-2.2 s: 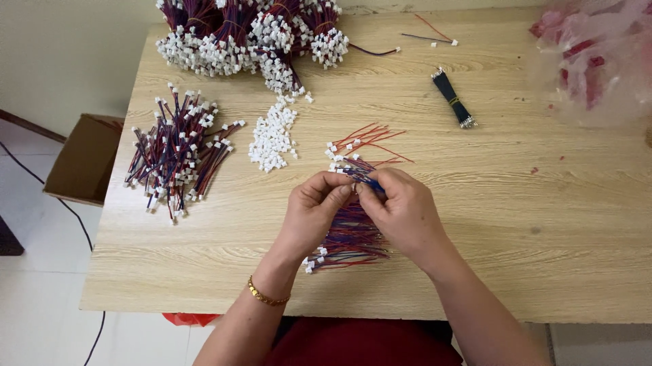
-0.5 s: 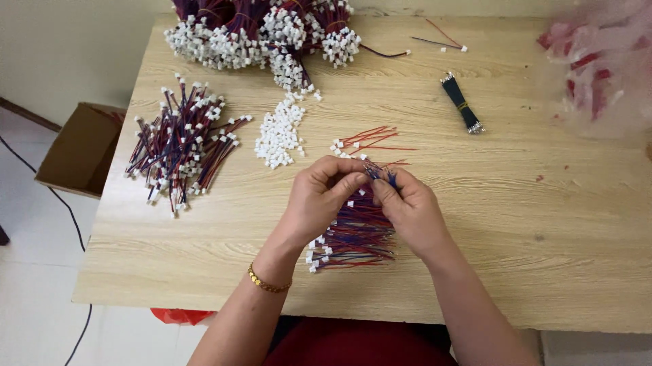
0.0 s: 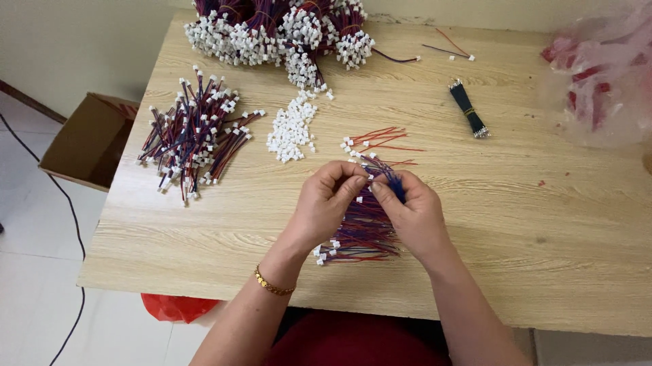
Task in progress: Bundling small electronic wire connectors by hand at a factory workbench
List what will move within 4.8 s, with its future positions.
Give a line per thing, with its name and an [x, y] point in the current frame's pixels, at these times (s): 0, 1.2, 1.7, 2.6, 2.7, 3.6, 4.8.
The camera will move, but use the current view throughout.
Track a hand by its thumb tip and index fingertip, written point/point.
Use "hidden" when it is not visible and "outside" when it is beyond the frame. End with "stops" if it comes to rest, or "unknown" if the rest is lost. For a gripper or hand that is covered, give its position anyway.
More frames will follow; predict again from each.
bunch of blue wires: [394, 186] [395, 183] [393, 187] [475, 172] [468, 174] [444, 158] [402, 182]
red wire with white connector: hidden hidden hidden hidden hidden [389, 137] [369, 180]
left hand: [362, 177]/[365, 175] [359, 181]/[365, 168] [369, 186]/[373, 176] [359, 147]/[364, 139] [366, 146]/[370, 137] [366, 146]/[369, 142] [357, 179]/[366, 167]
right hand: [375, 183]/[376, 184] [379, 181]/[382, 182] [382, 182]/[385, 183] [479, 160]/[473, 161] [468, 166]/[462, 166] [424, 152]/[421, 153] [384, 182]/[387, 182]

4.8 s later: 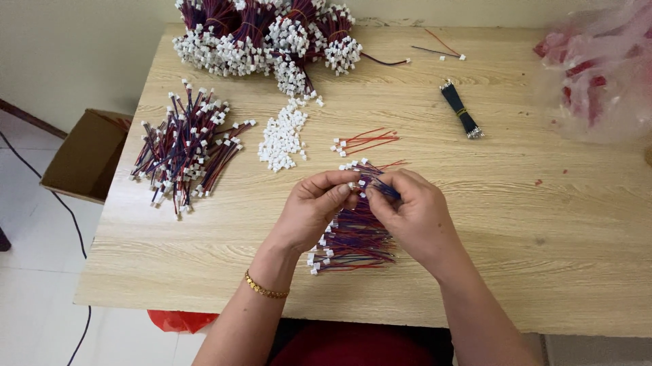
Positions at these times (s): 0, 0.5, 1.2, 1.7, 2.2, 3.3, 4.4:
bunch of blue wires: [387, 190] [386, 189] [452, 161] [430, 171] [396, 187] [393, 191] [432, 161]
red wire with white connector: hidden hidden hidden [370, 156] [360, 177] [363, 191] hidden
left hand: [345, 188]/[354, 175] [352, 190]/[359, 179] [337, 164]/[342, 157] [344, 157]/[344, 153] [348, 172]/[355, 167] [353, 188]/[361, 180] [346, 146]/[345, 137]
right hand: [369, 191]/[372, 191] [371, 188]/[377, 189] [445, 152]/[428, 154] [421, 166]/[414, 172] [382, 189]/[379, 189] [377, 193]/[380, 191] [431, 158]/[416, 159]

